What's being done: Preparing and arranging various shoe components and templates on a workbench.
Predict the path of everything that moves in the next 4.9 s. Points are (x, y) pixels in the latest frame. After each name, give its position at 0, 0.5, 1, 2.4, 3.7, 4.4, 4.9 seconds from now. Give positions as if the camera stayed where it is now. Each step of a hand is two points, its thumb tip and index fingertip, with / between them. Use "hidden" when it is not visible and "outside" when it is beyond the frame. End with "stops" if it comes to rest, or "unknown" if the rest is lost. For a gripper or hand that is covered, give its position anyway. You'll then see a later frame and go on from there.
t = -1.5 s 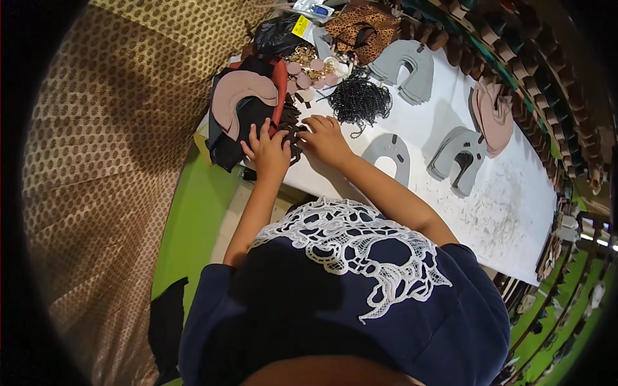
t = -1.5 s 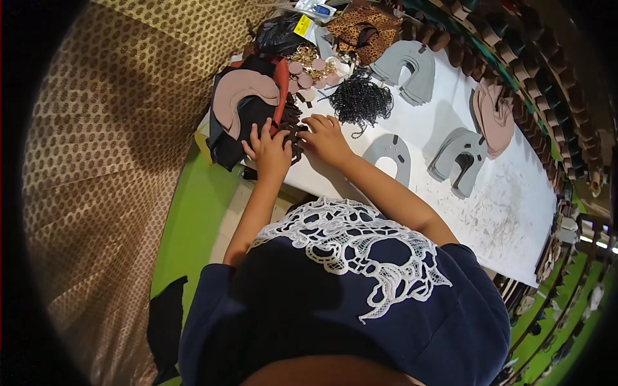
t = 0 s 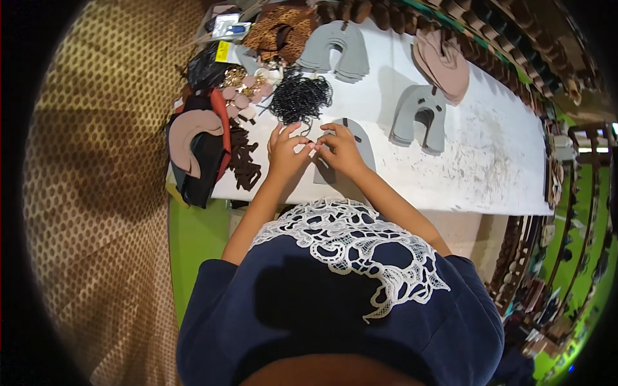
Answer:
gray U-shaped shoe upper: (355, 135) (355, 135) (355, 135) (355, 135) (355, 135) (355, 135) (341, 129)
small dark brown strip: (314, 146) (327, 142) (333, 138) hidden hidden hidden hidden
left hand: (310, 147)/(306, 144) (322, 145)/(320, 143) (326, 139)/(325, 137) (328, 155)/(332, 139) (330, 155)/(329, 144) (334, 155)/(335, 138) (336, 151)/(333, 137)
right hand: (317, 150)/(319, 145) (350, 148)/(352, 141) (352, 153)/(353, 146) (339, 149)/(337, 136) (336, 154)/(337, 137) (345, 137)/(355, 116) (342, 135)/(348, 126)

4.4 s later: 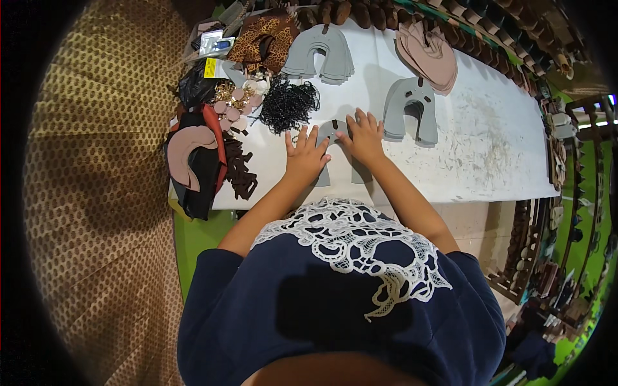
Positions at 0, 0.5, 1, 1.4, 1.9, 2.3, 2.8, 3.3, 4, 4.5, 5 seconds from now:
right hand: (337, 139)/(345, 117) (334, 137)/(339, 127) (330, 139)/(332, 130) (328, 137)/(333, 130) (326, 129)/(326, 128) (329, 134)/(328, 127) (333, 130)/(332, 123) (333, 129)/(335, 124) (328, 139)/(334, 120) (344, 136)/(342, 125) (351, 151)/(355, 135)

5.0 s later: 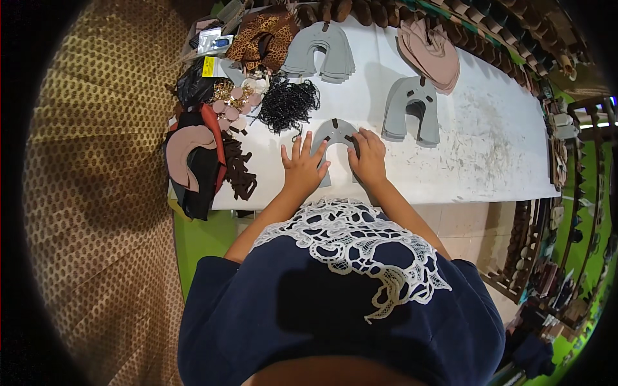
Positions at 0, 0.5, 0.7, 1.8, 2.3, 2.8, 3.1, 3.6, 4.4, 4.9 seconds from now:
gray U-shaped shoe upper: (336, 132) (336, 132) (336, 132) (338, 133) (393, 129) (416, 91) stops
small dark brown strip: (326, 138) (326, 138) (326, 138) (326, 138) (377, 134) (403, 96) hidden hidden hidden hidden
left hand: (327, 164)/(325, 143) (326, 163)/(319, 138) (326, 163)/(322, 139) (317, 145)/(312, 143) (364, 135)/(356, 135) (389, 97)/(383, 94) (399, 117)/(405, 91) (401, 121)/(408, 93) (285, 71)/(290, 63) (292, 66)/(293, 62)
right hand: (352, 151)/(356, 134) (351, 150)/(354, 138) (352, 150)/(355, 139) (357, 144)/(359, 138) (412, 140)/(415, 140) (431, 103)/(435, 104) (416, 108)/(425, 92) (404, 109)/(414, 91) (346, 79)/(341, 72) (348, 71)/(349, 65)

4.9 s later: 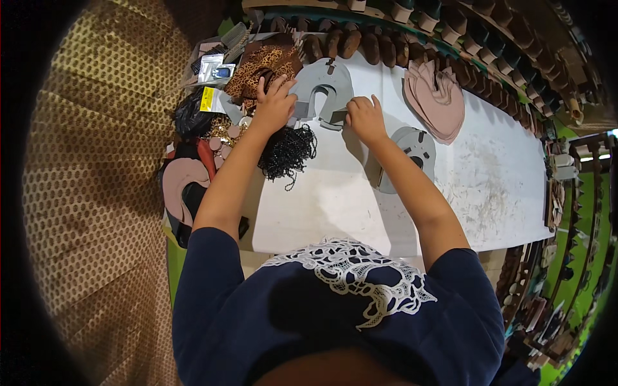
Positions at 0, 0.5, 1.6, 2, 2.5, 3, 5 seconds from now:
gray U-shaped shoe upper: (326, 78) (333, 135) (333, 180) stops
left hand: (290, 106)/(291, 102) (300, 166)/(301, 163) (328, 201)/(318, 177) (326, 212)/(313, 188) unknown
right hand: (347, 115)/(349, 108) (362, 171)/(360, 162) (332, 204)/(343, 177) (337, 204)/(343, 183) (326, 181)/(336, 160) (340, 208)/(348, 183) (244, 220)/(245, 210)

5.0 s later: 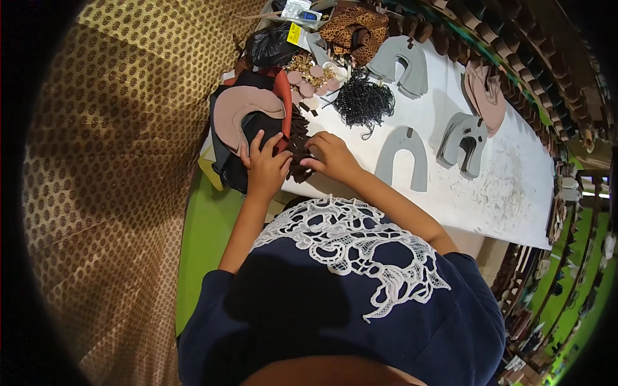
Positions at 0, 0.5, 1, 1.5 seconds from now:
small dark brown strip: hidden (339, 147) (404, 154) (406, 147)
left hand: (289, 161)/(289, 156) (331, 152)/(331, 144) (385, 159)/(385, 154) (390, 147)/(390, 125)
right hand: (307, 162)/(310, 152) (343, 153)/(343, 148) (406, 159)/(407, 157) (409, 150)/(410, 150)

